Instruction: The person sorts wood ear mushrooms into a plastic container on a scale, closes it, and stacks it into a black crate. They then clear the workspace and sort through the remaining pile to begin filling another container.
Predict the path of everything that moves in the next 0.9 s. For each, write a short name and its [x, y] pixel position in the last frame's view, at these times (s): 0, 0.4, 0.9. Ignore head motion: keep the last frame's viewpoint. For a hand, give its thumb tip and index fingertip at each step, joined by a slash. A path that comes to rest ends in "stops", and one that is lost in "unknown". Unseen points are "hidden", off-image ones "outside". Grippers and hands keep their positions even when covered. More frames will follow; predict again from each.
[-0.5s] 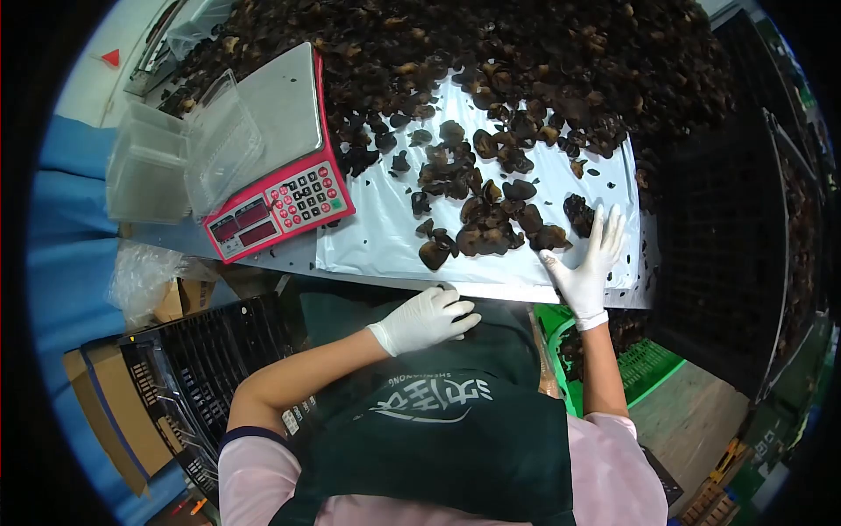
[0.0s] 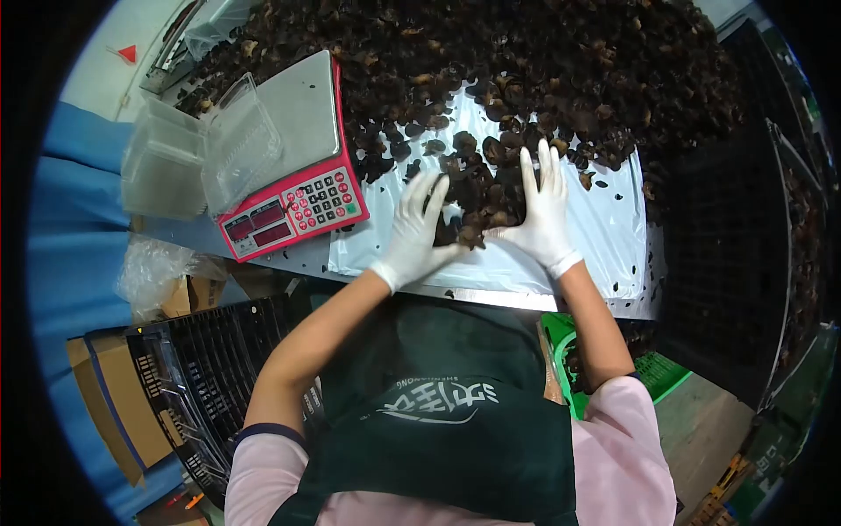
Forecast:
small heap of wood ear mushrooms: [484, 197] [495, 183] [485, 201]
left hand: [461, 246]/[445, 175] [471, 221]/[477, 126] [449, 244]/[457, 153]
right hand: [491, 230]/[527, 147] [501, 226]/[518, 139] [480, 240]/[505, 159]

